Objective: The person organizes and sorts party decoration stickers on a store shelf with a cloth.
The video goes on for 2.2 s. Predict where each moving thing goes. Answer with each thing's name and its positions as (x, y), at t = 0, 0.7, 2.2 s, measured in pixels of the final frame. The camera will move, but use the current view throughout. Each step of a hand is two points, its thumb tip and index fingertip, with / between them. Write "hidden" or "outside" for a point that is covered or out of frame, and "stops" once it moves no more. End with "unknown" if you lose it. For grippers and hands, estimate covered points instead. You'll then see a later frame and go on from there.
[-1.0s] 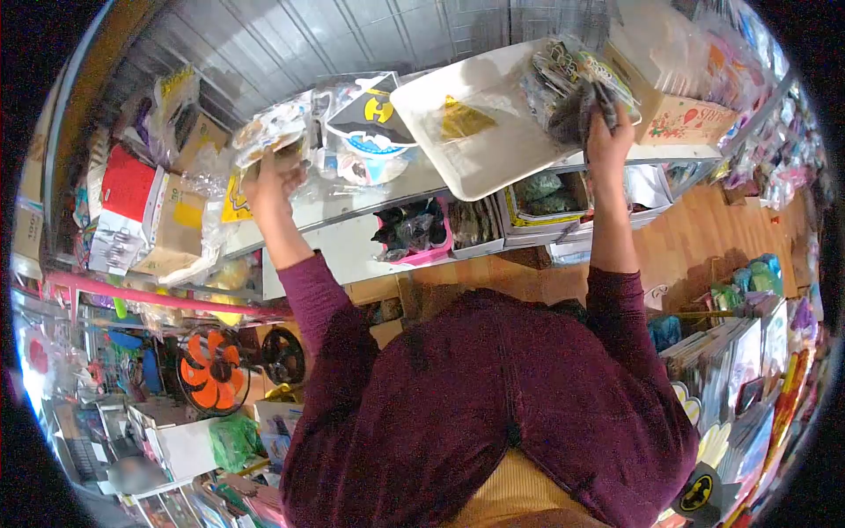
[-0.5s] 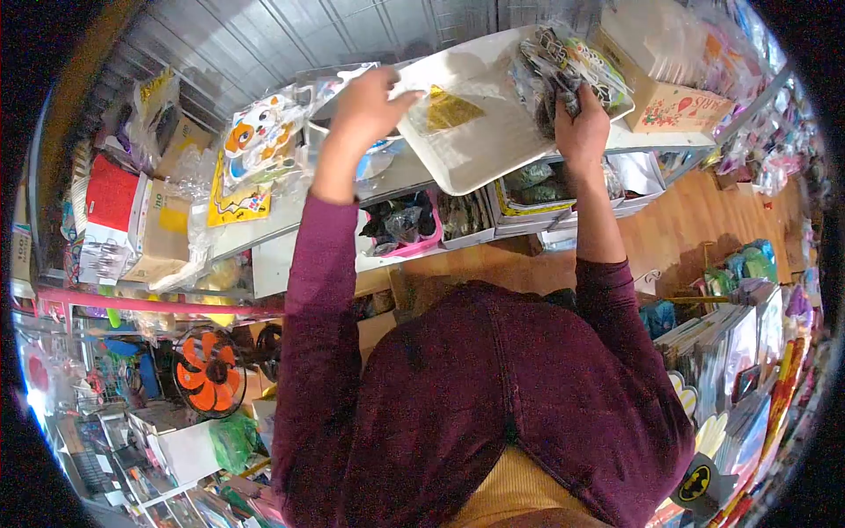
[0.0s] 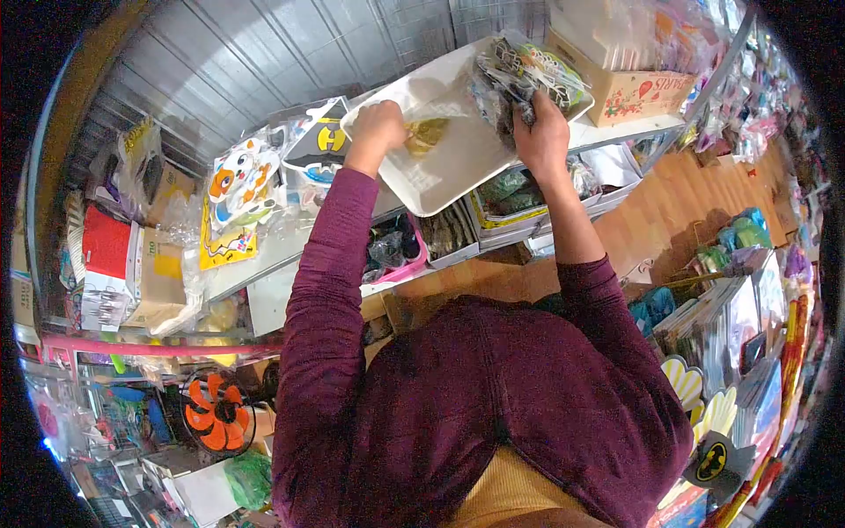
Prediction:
gold decoration in clear packet: (422, 133) (419, 97) (264, 145)
dark gray cloth: (519, 112) (536, 108) (468, 119)
left hand: (400, 132)/(390, 121) (404, 109)/(404, 100) (242, 170)/(241, 174)
right hand: (519, 107)/(532, 99) (550, 93)/(548, 82) (491, 112)/(484, 90)

